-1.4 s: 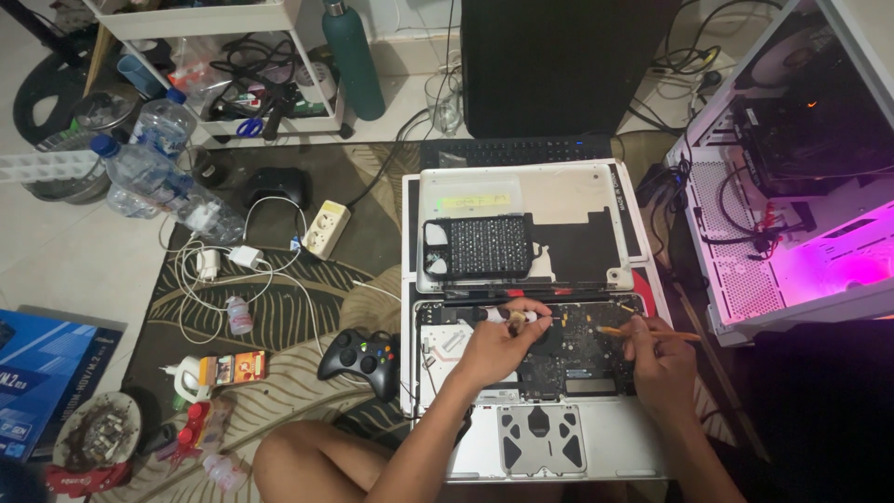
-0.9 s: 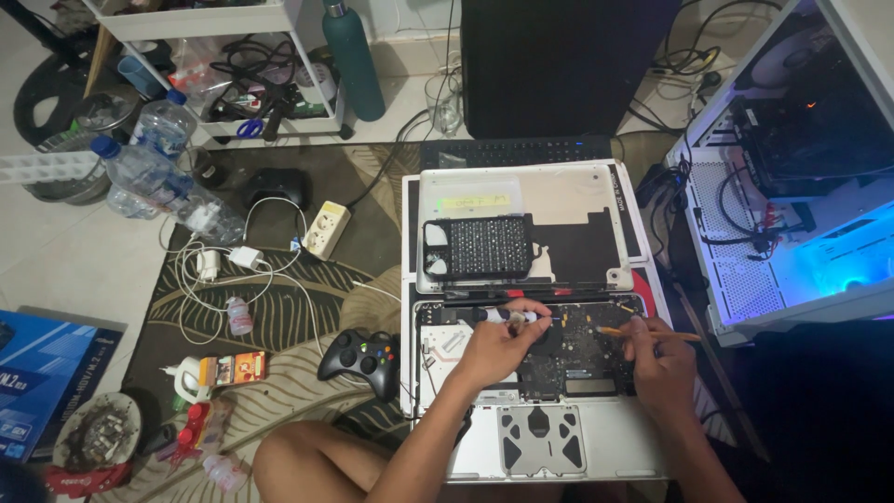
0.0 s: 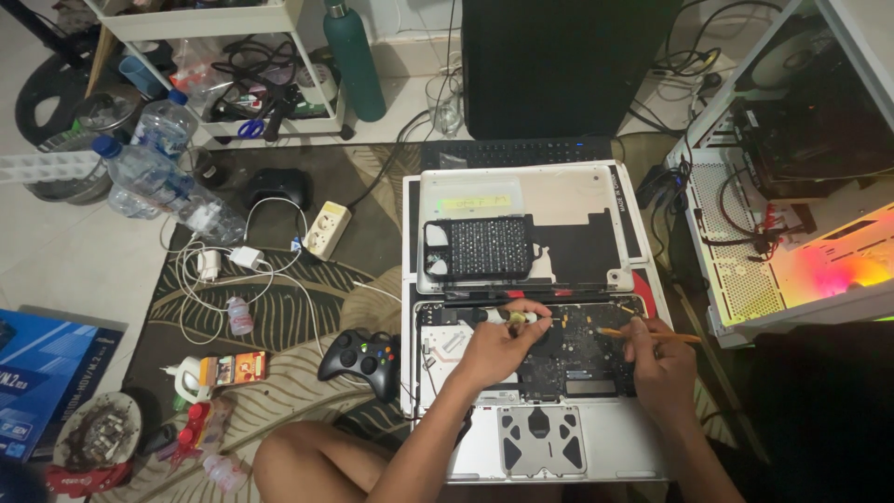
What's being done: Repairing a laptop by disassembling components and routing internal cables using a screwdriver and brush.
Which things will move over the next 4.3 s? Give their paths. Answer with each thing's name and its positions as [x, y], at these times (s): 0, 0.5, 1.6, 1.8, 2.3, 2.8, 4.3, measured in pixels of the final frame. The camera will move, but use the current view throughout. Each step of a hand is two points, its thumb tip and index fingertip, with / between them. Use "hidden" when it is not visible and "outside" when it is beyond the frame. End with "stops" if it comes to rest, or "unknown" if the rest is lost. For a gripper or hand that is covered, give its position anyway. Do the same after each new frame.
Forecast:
orange-handled brush: [651, 335] [651, 335] [651, 335] [651, 335] [649, 335] [649, 333] [598, 331]
white and black screwdriver: [508, 317] [508, 317] [509, 317] [508, 317] [508, 317] [477, 302] [494, 318]
left hand: [543, 323]/[547, 319] [542, 324]/[547, 320] [542, 325]/[547, 320] [542, 323]/[547, 320] [543, 324]/[547, 320] [516, 308]/[522, 302] [523, 326]/[527, 321]
right hand: [639, 326]/[622, 336] [637, 327]/[621, 337] [638, 327]/[621, 338] [637, 327]/[621, 342] [637, 327]/[621, 340] [638, 327]/[624, 353] [587, 312]/[584, 336]

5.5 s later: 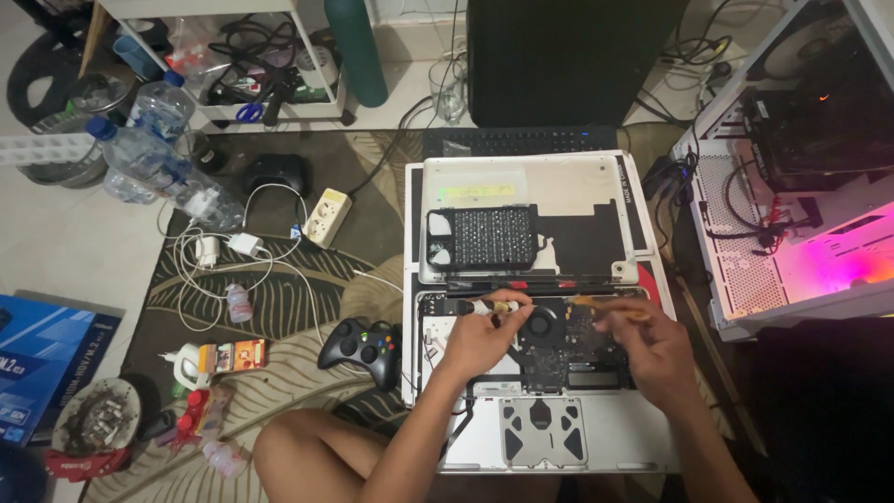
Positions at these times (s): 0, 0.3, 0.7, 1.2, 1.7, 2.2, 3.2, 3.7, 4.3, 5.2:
orange-handled brush: [609, 307] [600, 308] [605, 309] [608, 314] [619, 327] [629, 319] [676, 311] [690, 302] [640, 328] [603, 337]
white and black screwdriver: [494, 306] [494, 306] [494, 310] [506, 321] [506, 316] [515, 323] stops
left hand: [524, 315]/[528, 310] [525, 315]/[528, 311] [527, 316]/[532, 306] [535, 319]/[545, 303] [532, 320]/[542, 307] [547, 332]/[554, 319] stops
right hand: [611, 317]/[602, 310] [609, 318]/[591, 309] [621, 314]/[602, 311] [630, 315]/[608, 321] [632, 318]/[614, 325] [647, 309]/[628, 317] [687, 301]/[681, 313] [683, 302]/[676, 313] [653, 317]/[647, 322] [611, 339]/[601, 343]

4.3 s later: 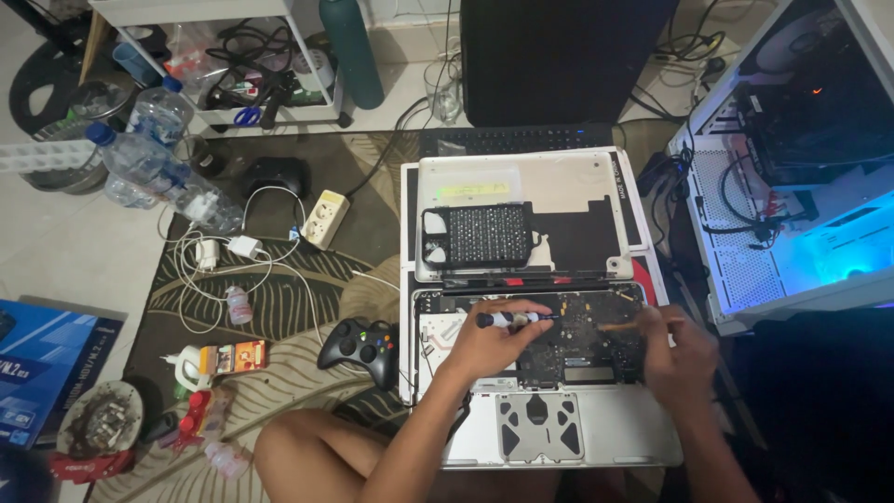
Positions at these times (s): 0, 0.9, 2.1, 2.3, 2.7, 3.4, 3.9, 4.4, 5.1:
orange-handled brush: [637, 326] [600, 335] [609, 341] [620, 331] [621, 324] [605, 316] [615, 317] [623, 316] [625, 315]
right hand: [650, 314]/[644, 319] [609, 336]/[599, 341] [624, 327]/[613, 333] [634, 320]/[622, 330] [633, 323]/[623, 333] [615, 326]/[604, 324] [626, 320]/[618, 328] [632, 317]/[621, 333] [627, 316]/[619, 325]

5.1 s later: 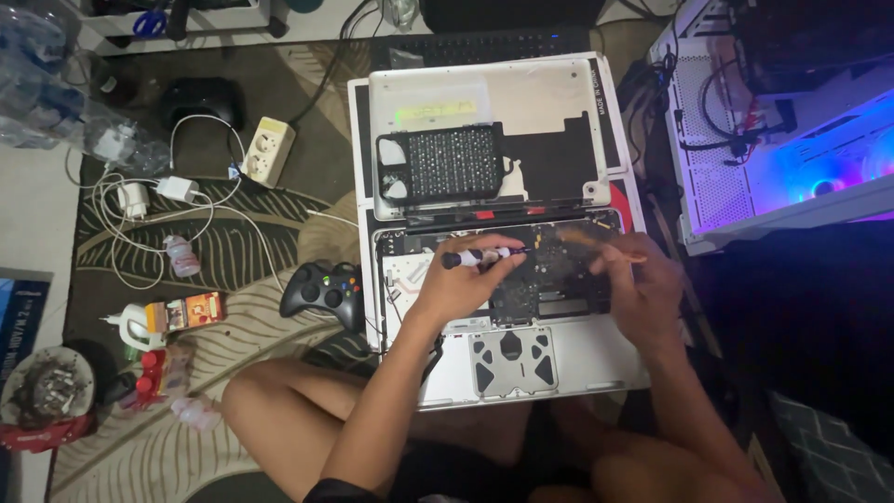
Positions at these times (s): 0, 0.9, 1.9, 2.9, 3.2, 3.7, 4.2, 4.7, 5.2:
orange-handled brush: [602, 246] [595, 258] [583, 300] [635, 248] [641, 258] [632, 290] [607, 270] [571, 276] [564, 291]
white and black screwdriver: [481, 256] [479, 244] [469, 259] [462, 241] [460, 243] [467, 247] stops
left hand: [517, 262]/[523, 248] [508, 256]/[513, 249] [497, 267]/[501, 258] [500, 242]/[503, 236] stops
right hand: [603, 247]/[595, 257] [593, 253]/[588, 263] [587, 308]/[578, 301] [642, 247]/[626, 255] [657, 253]/[640, 263] [657, 274]/[644, 284] [618, 267]/[609, 282] [572, 277]/[576, 287] [570, 288]/[567, 297]

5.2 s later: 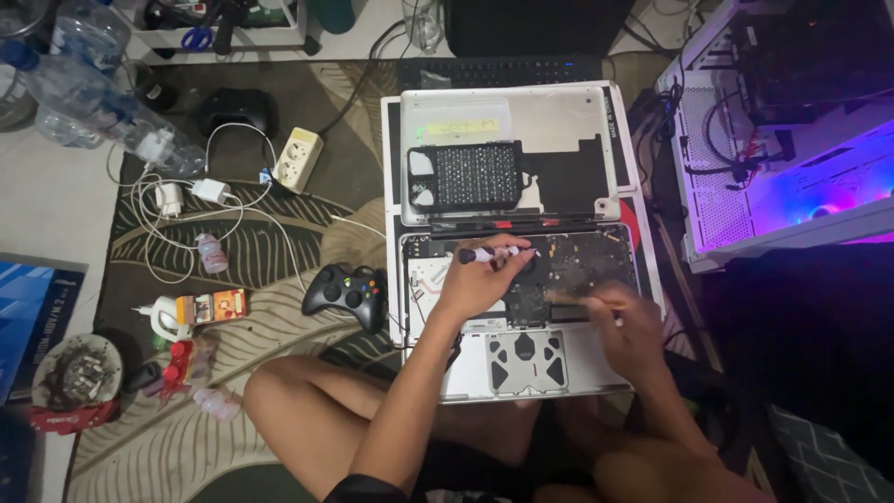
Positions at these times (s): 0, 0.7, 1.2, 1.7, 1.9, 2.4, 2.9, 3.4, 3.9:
orange-handled brush: [584, 302] [568, 304] [553, 310] [588, 311] [588, 310] [596, 302] [596, 293] [609, 284] [624, 285]
right hand: [590, 299]/[586, 308] [572, 308]/[565, 314] [560, 315]/[556, 323] [588, 306]/[583, 323] [592, 302]/[587, 324] [607, 294]/[597, 311] [597, 295]/[590, 304] [612, 286]/[604, 305] [633, 285]/[626, 295]

